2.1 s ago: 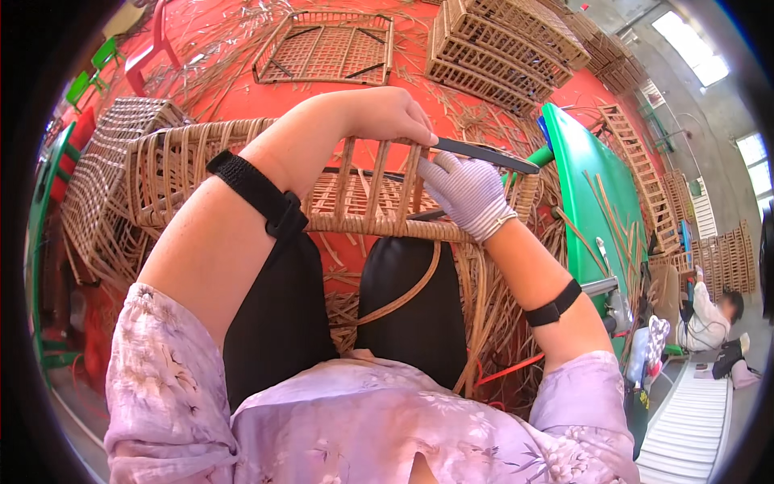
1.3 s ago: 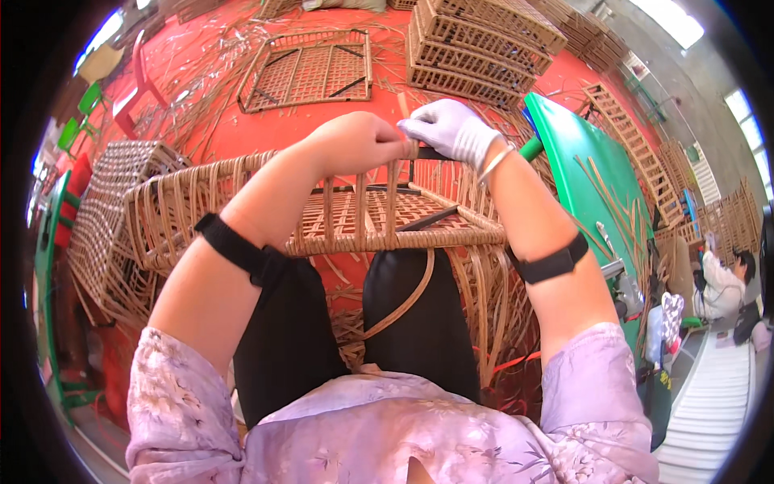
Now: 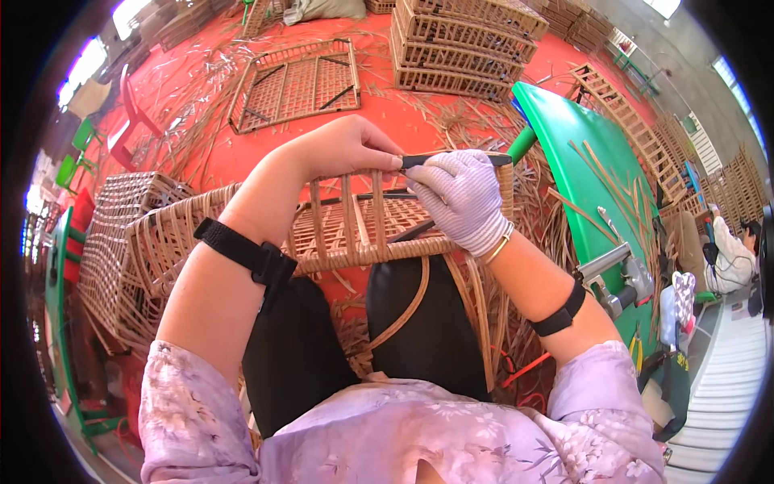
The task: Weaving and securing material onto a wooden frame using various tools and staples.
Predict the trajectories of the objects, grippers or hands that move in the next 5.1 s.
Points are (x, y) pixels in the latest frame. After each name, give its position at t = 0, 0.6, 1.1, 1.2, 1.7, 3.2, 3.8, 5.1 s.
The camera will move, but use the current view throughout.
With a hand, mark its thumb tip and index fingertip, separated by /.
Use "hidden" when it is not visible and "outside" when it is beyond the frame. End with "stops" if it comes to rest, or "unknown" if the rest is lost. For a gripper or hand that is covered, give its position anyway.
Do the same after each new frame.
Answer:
woven wicker basket frame: (324, 220) (329, 219) (337, 215) (353, 218) (367, 217) (286, 219) (286, 220) (354, 216)
gray pneumatic staple gun: (624, 278) (624, 278) (624, 278) (624, 278) (627, 294) (427, 198) (424, 199) (623, 310)
short tan wicker strip: (380, 200) (374, 195) (365, 203) (374, 208) (379, 196) (397, 200) (395, 203) hidden
left hand: (397, 165)/(400, 167) (407, 166)/(391, 171) (406, 151)/(384, 171) (412, 147)/(389, 168) (402, 139)/(379, 164) (413, 143)/(400, 166) (412, 144)/(401, 166) (379, 102)/(372, 140)
right hand: (416, 185)/(415, 177) (397, 149)/(403, 146) (587, 219)/(586, 204) (636, 260)/(633, 251) (635, 288)/(616, 292) (485, 215)/(509, 221) (479, 217)/(502, 223) (634, 296)/(620, 299)

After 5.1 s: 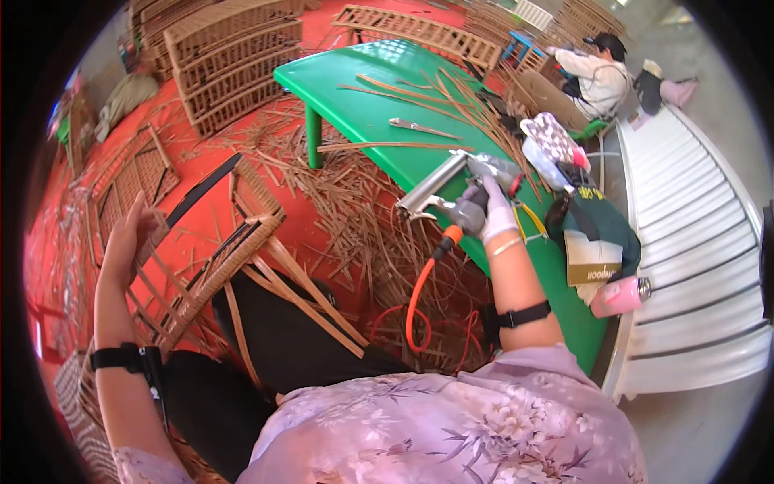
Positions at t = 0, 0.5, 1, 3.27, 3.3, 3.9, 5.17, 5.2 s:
woven wicker basket frame: (181, 284) (170, 273) (163, 300) (157, 306) (157, 307) (167, 299) (163, 306) (162, 306)
gray pneumatic staple gun: (466, 194) (459, 179) stops
yellow-handled cutting pliers: (530, 215) (530, 215) (535, 204) (223, 172) (233, 157) (414, 136) stops
long tan wicker strip: (238, 333) (238, 333) (238, 333) (238, 333) (238, 333) (238, 333) (258, 343) (257, 342)
left hand: (143, 189)/(159, 218) (136, 192)/(155, 207) (151, 184)/(173, 204) (149, 189)/(169, 209) (149, 190)/(169, 209) (176, 194)/(183, 223) (169, 188)/(178, 211) (169, 188)/(177, 211)
right hand: (490, 172)/(477, 184) (516, 228)/(542, 214) (540, 218)/(553, 206) (244, 166)/(248, 139) (253, 159)/(257, 129) (385, 129)/(394, 104) (241, 294)/(228, 294) (240, 296)/(227, 296)

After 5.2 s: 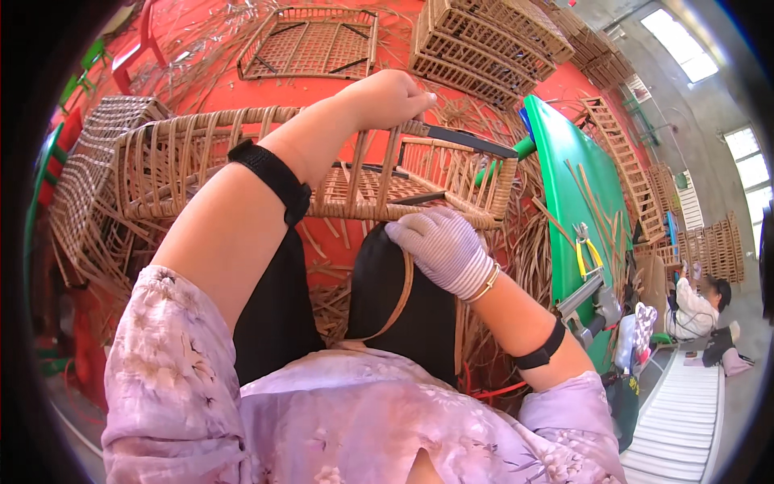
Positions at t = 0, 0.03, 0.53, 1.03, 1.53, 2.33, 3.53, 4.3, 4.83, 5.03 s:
woven wicker basket frame: (317, 169) (316, 168) (324, 167) (325, 168) (338, 168) (329, 167) (330, 167) (330, 169) stops
long tan wicker strip: (403, 296) (403, 295) (444, 107) (420, 114) (416, 148) (411, 150) (406, 143) (414, 149) (421, 139) (419, 136)
left hand: (440, 103)/(414, 122) (439, 103)/(413, 121) (420, 86)/(406, 117) (416, 102)/(407, 108) (423, 125)/(413, 117) (420, 124)/(401, 132) (420, 125)/(415, 120) stops
right hand: (410, 241)/(399, 230) (409, 242)/(397, 230) (421, 156)/(412, 176) (415, 139)/(396, 166) (410, 140)/(388, 168) (409, 164)/(410, 167) (408, 118)/(422, 125) (413, 165)/(415, 163) (431, 122)/(457, 127) (423, 106)/(448, 112)

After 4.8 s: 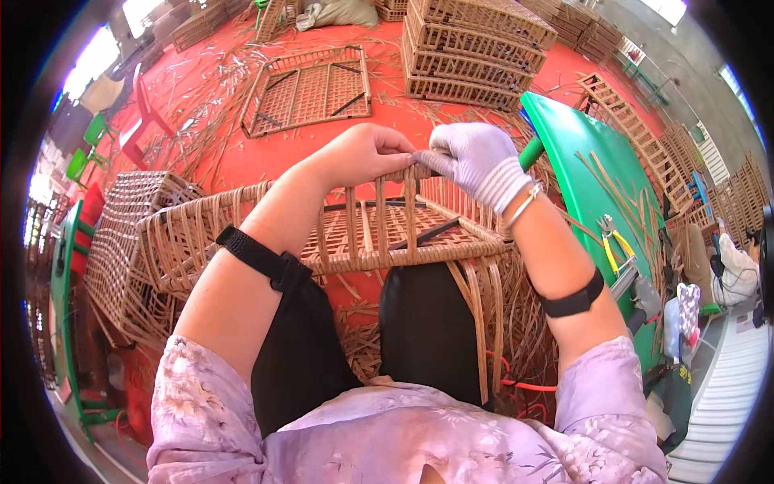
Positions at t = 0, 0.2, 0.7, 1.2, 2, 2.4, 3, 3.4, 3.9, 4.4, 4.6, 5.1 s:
woven wicker basket frame: (327, 227) (329, 227) (333, 226) (340, 227) (343, 222) (350, 225) (346, 222) (341, 223) (341, 219) (339, 219) (335, 220) (327, 224)
long tan wicker strip: (410, 179) (408, 175) (400, 175) (396, 184) (403, 183) (422, 174) (432, 179) (428, 175) (445, 187) (438, 179) (448, 191) (454, 166)
left hand: (411, 160)/(413, 162) (408, 160)/(410, 158) (399, 156)/(397, 126) (419, 180)/(418, 160) (417, 180)/(416, 167) (420, 186)/(426, 163) (433, 177)/(420, 174) (439, 174)/(422, 187) (435, 183)/(420, 168) (434, 185)/(427, 170) (434, 183)/(424, 169) (436, 181)/(421, 163)
right hand: (417, 158)/(445, 155) (407, 143)/(436, 141) (397, 128)/(410, 130) (404, 159)/(409, 157) (419, 190)/(416, 206) (437, 174)/(424, 198) (451, 184)/(455, 173) (460, 176)/(451, 162) (435, 186)/(438, 169) (436, 193)/(438, 168) (443, 199)/(447, 159) (468, 187)/(469, 171)

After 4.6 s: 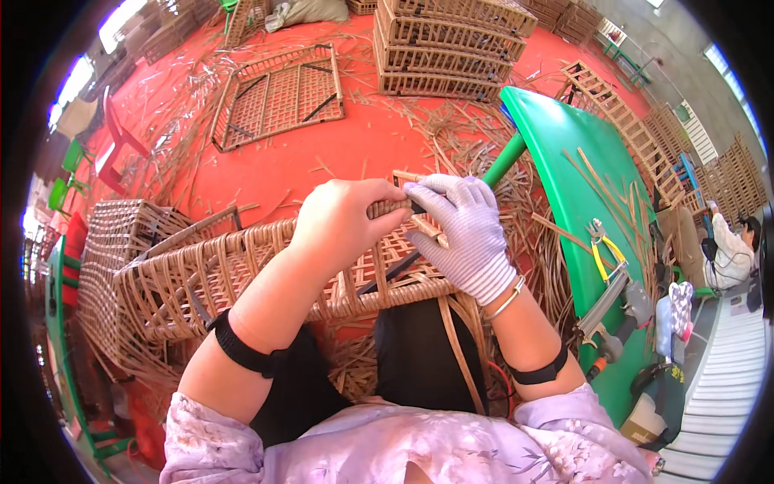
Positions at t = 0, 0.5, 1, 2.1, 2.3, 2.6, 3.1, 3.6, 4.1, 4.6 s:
woven wicker basket frame: (302, 266) (296, 268) (295, 271) (288, 271) (285, 272) (287, 268) (294, 266) (305, 260) (337, 261) (334, 267)
long tan wicker strip: (421, 223) (426, 195) (412, 187) (429, 198) (431, 199) (431, 201) (420, 203) (425, 197) hidden hidden
left hand: (404, 215)/(393, 198) (407, 212)/(390, 191) (407, 217)/(384, 195) (411, 227)/(392, 206) (410, 228)/(394, 202) (406, 232)/(396, 200) (404, 233)/(396, 207) (399, 207)/(393, 195) (404, 189)/(386, 196) (408, 186)/(391, 195)
right hand: (416, 230)/(417, 187) (442, 218)/(442, 201) (435, 202)/(434, 186) (428, 203)/(426, 220) (427, 212)/(427, 215) (421, 227)/(422, 218) (420, 220)/(420, 216) (425, 212)/(431, 200) (585, 266)/(582, 257) (626, 336)/(631, 319)

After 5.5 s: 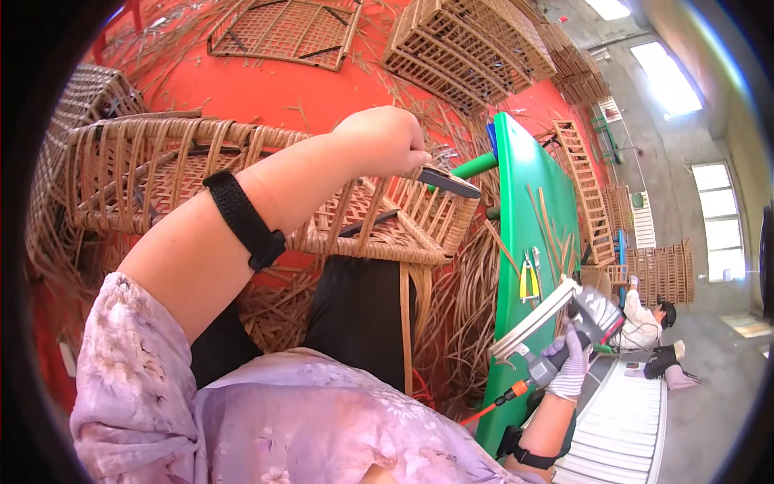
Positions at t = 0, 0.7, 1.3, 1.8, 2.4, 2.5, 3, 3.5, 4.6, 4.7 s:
woven wicker basket frame: (272, 188) (265, 182) (264, 182) (270, 191) (340, 206) (339, 204) (324, 200) (289, 194) stops
gray pneumatic staple gun: (568, 329) (491, 230) (485, 224) (536, 282) (525, 356) (523, 349) (515, 352) (515, 352) hidden hidden
yellow-handled cutting pliers: (528, 277) (528, 277) (528, 277) (528, 277) (528, 277) (528, 277) (527, 273) (537, 280) (447, 194) (446, 194)
left hand: (426, 164)/(405, 162) (421, 162)/(408, 165) (426, 164)/(408, 165) (423, 159)/(394, 162) (424, 127)/(404, 151) (422, 126)/(400, 152) (433, 130)/(405, 158) (440, 139)/(413, 161) stops
right hand: (570, 325)/(566, 319) (473, 269)/(483, 238) (467, 262)/(477, 234) (530, 287)/(528, 275) (544, 353)/(528, 357) (536, 348)/(538, 360) (512, 284)/(531, 285) (527, 294)/(544, 286) (457, 223)/(472, 188) (456, 222)/(473, 187)

